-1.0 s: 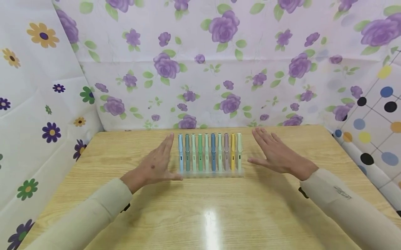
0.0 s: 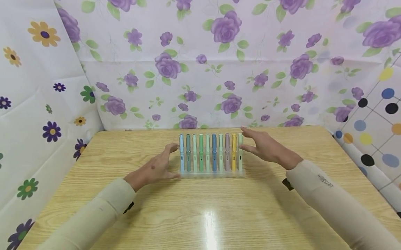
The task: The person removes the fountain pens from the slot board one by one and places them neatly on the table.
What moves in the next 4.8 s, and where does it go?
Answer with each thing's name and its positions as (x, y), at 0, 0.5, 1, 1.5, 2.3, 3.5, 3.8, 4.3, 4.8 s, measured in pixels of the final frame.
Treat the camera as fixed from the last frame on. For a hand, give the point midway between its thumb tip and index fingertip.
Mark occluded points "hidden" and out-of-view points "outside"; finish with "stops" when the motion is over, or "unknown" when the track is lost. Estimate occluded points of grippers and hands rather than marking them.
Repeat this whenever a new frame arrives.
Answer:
pale cream-green fountain pen: (241, 152) (241, 152) (248, 147) (256, 152) (261, 161) stops
right hand: (237, 136) (236, 138) (243, 130) (249, 133) (255, 145) (253, 149) (254, 148) (252, 140) (242, 138)

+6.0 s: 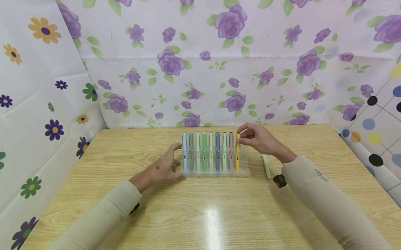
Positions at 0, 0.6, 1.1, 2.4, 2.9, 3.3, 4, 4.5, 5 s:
yellow fountain pen: (238, 151) (242, 148) (247, 147) (267, 150) (273, 153) (275, 158) (271, 161) stops
right hand: (235, 136) (240, 130) (244, 129) (260, 130) (265, 134) (267, 140) (263, 145) stops

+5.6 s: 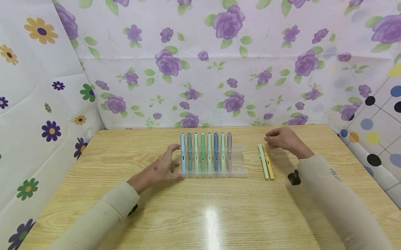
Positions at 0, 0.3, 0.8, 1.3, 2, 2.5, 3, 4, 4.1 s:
mauve fountain pen: (229, 151) (229, 151) (229, 151) (229, 151) (229, 151) (229, 152) (235, 148) (256, 148) (257, 148)
right hand: (261, 137) (254, 134) (246, 131) (237, 133) (229, 134) (226, 137) (233, 129) (248, 128) (249, 128)

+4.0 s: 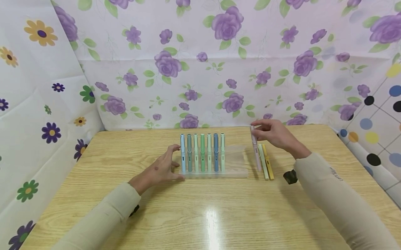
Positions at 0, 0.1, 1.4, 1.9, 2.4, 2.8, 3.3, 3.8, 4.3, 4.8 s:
mauve fountain pen: (256, 149) (257, 149) (274, 157) (276, 163) stops
right hand: (248, 128) (249, 128) (265, 138) (266, 144) (266, 146) (263, 146) (264, 145) (264, 146) (265, 145) (260, 136)

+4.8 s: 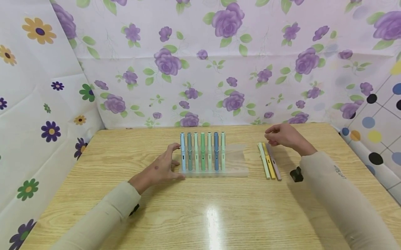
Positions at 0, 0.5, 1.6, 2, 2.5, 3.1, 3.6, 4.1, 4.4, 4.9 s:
pale mint fountain pen: (223, 151) (223, 151) (223, 151) (223, 151) (227, 148) (242, 145) (255, 144) (268, 143) (273, 146) (280, 150)
right hand: (260, 134) (247, 129) (222, 135) (221, 137) (225, 130) (239, 126) (250, 124) (259, 123) (263, 126) (270, 131)

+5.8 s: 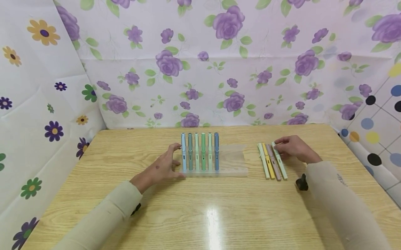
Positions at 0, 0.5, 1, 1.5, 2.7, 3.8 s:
right hand: (270, 143) (269, 145) (268, 146) (268, 146) (257, 134) (230, 133)

